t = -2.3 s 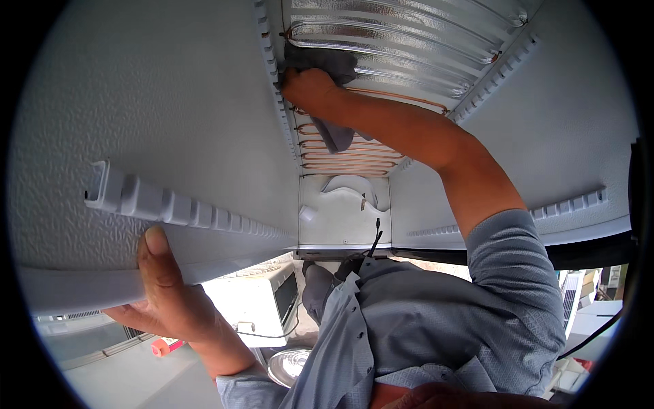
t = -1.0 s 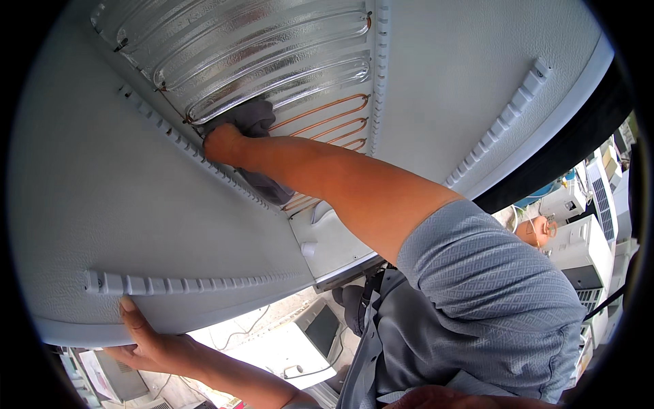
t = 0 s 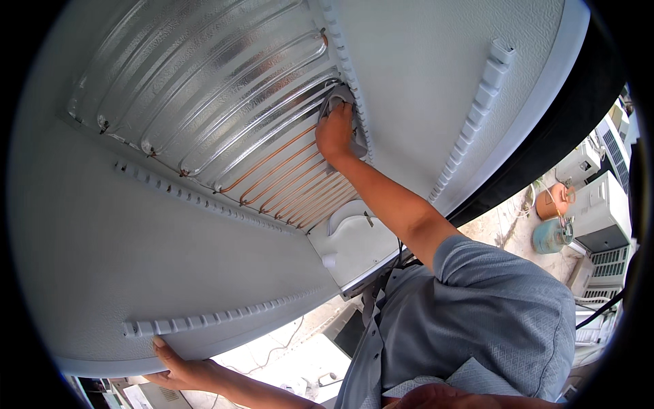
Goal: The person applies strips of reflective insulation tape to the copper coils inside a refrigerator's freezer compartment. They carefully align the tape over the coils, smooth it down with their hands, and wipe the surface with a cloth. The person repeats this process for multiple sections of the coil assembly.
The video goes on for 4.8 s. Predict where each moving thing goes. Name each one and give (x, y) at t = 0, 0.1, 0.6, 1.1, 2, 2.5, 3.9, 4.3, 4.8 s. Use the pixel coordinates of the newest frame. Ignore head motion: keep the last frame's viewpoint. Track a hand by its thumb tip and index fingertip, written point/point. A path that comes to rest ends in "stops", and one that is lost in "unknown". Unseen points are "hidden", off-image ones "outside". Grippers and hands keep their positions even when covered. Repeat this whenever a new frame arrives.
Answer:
gray cloth: (345, 118) (342, 112) (319, 141) (320, 145) (359, 326) (360, 347) (390, 346) (392, 335) (391, 355)
left hand: (155, 342)/(134, 349) (155, 342)/(133, 350) (158, 340)/(134, 348) (161, 341)/(138, 348) (365, 333)/(354, 323) (332, 364)/(338, 347) (362, 363)/(366, 346) (356, 354)/(360, 333) (372, 372)/(373, 361)
right hand: (329, 115)/(335, 106) (328, 113)/(335, 104) (325, 95)/(340, 88) (310, 114)/(321, 110) (340, 337)/(345, 320) unknown

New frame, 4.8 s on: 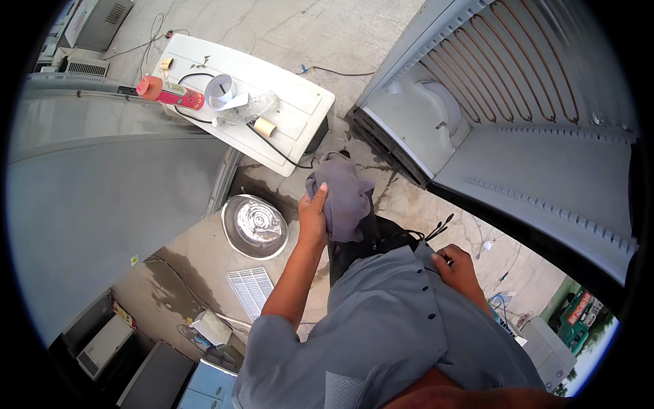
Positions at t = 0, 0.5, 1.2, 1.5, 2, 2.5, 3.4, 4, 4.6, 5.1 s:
gray cloth: (342, 196) (246, 123) (257, 113) stops
foil tape strip with white backing: (442, 108) (442, 108) (442, 108) (454, 111) (456, 135) (449, 137) hidden hidden (471, 195) (467, 182)
left hand: (322, 184)/(328, 177) (218, 111)/(214, 111) (319, 214)/(319, 213) (334, 186)/(335, 184) (452, 158)/(453, 142) (462, 135)/(464, 128) unknown
right hand: (434, 257)/(437, 256) (405, 208)/(408, 210) (442, 158)/(443, 157) (447, 136)/(448, 132) (466, 145)/(479, 132) (468, 176)/(486, 159) (483, 230)/(486, 229) (475, 245)/(480, 240) (496, 233)/(520, 217) (500, 231)/(501, 217)

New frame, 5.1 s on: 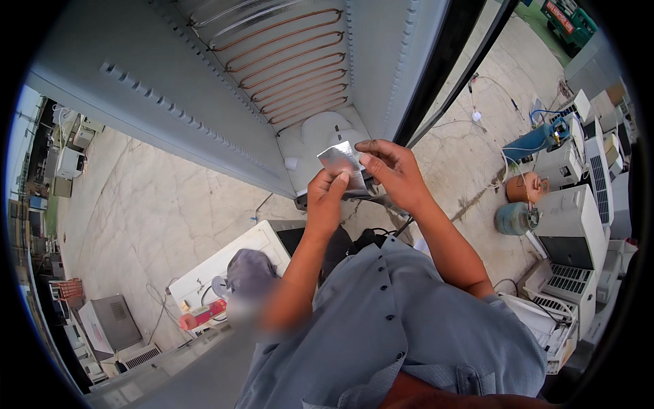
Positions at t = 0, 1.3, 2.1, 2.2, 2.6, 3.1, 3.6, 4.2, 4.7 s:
foil tape strip with white backing: (341, 162) (368, 194) (374, 204) (375, 204) (378, 170) (368, 190) (361, 175) (341, 159) (259, 143)
left hand: (343, 174)/(352, 171) (360, 192)/(362, 192) (353, 191)/(358, 192) (352, 191)/(357, 192) (350, 185)/(353, 185) (351, 187)/(355, 187) (291, 181)/(297, 175) (219, 188)/(229, 177) (155, 233)/(160, 227)
right hand: (363, 159)/(359, 151) (370, 179)/(367, 175) (367, 189)/(367, 193) (367, 189)/(366, 193) (367, 186)/(371, 183) (373, 184)/(374, 191) (428, 168)/(415, 165) (444, 121)/(439, 124) (332, 89)/(333, 86)

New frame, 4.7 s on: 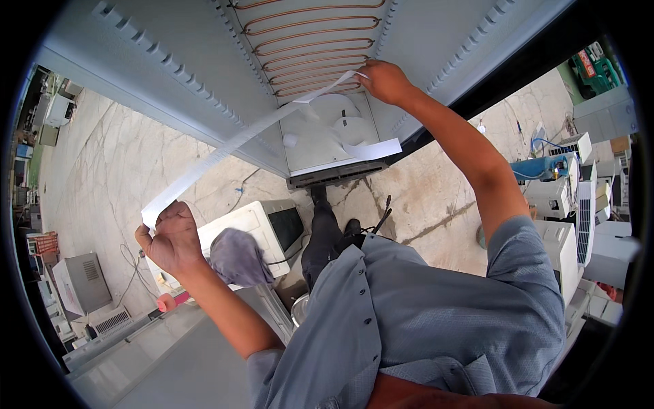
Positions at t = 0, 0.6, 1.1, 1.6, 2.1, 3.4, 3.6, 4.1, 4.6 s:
foil tape strip with white backing: (268, 122) (263, 118) (294, 140) (324, 33) (299, 31) (291, 27) (298, 25) (302, 30) (304, 21)
left hand: (142, 221)/(148, 213) (118, 235)/(124, 224) (193, 102)/(201, 89) outside outside outside outside outside outside
right hand: (359, 79)/(360, 75) (365, 53)/(368, 54) (354, 58)/(360, 55) (334, 129)/(338, 103) (316, 111)/(317, 108) (350, 102)/(350, 98) (360, 96)/(360, 96) (378, 80)/(374, 81) (381, 76)/(380, 78)

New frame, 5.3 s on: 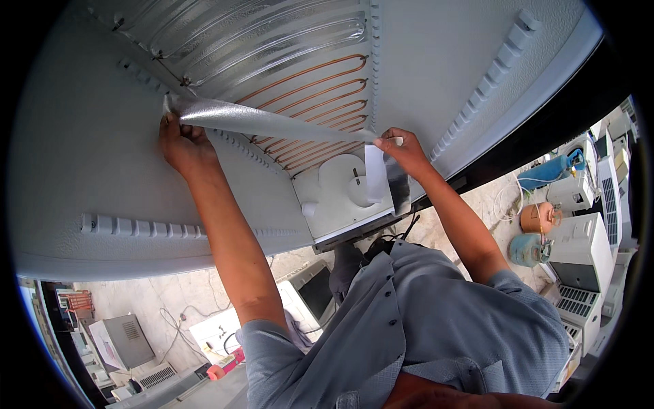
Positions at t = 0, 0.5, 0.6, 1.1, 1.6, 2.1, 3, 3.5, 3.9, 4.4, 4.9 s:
foil tape strip with white backing: (274, 124) (299, 100) (303, 97) (302, 89) (299, 86) (299, 85) (300, 81) (299, 80) (301, 78) (305, 78) (307, 77)
left hand: (170, 113)/(173, 108) (218, 126)/(220, 124) (230, 126)/(232, 125) (230, 114)/(235, 116) (231, 113)/(232, 111) (228, 111)/(230, 108) (226, 113)/(229, 106) (224, 117)/(227, 111) (254, 112)/(249, 102) (256, 104)/(254, 92) (260, 97)/(259, 93)
right hand: (379, 140)/(383, 145) (386, 79)/(396, 87) (388, 78)/(398, 85) (388, 71)/(398, 78) (383, 62)/(391, 70) (383, 60)/(390, 68) (382, 58)/(388, 66) (383, 59)/(388, 66) (382, 58)/(387, 66) stops

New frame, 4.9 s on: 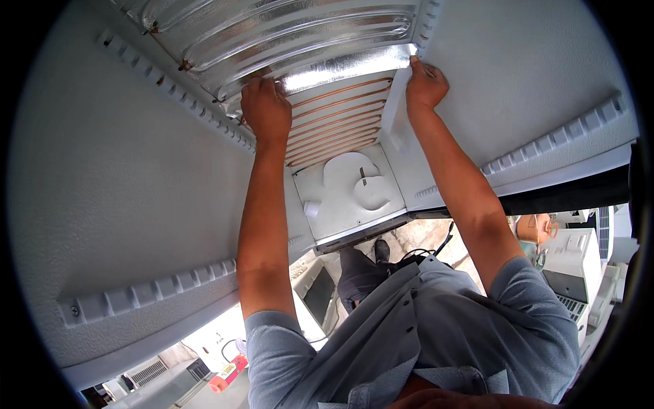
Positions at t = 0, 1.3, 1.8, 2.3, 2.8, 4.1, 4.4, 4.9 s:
foil tape strip with white backing: (332, 70) (345, 69) (334, 73) (340, 70) (337, 71) (312, 79) (317, 78) (320, 76)
left hand: (275, 89)/(274, 84) (280, 95)/(278, 88) (271, 102)/(271, 103) (313, 94)/(315, 73) (308, 93)/(312, 73) (359, 80)/(378, 61) (375, 78)/(390, 58) (377, 76)/(395, 56)
right hand: (413, 58)/(416, 67) (412, 68)/(414, 69) (412, 65)/(412, 67) (401, 60)/(404, 62) (400, 58)/(400, 62) (398, 58)/(399, 61) (401, 61)/(399, 62) (403, 72)/(403, 68)

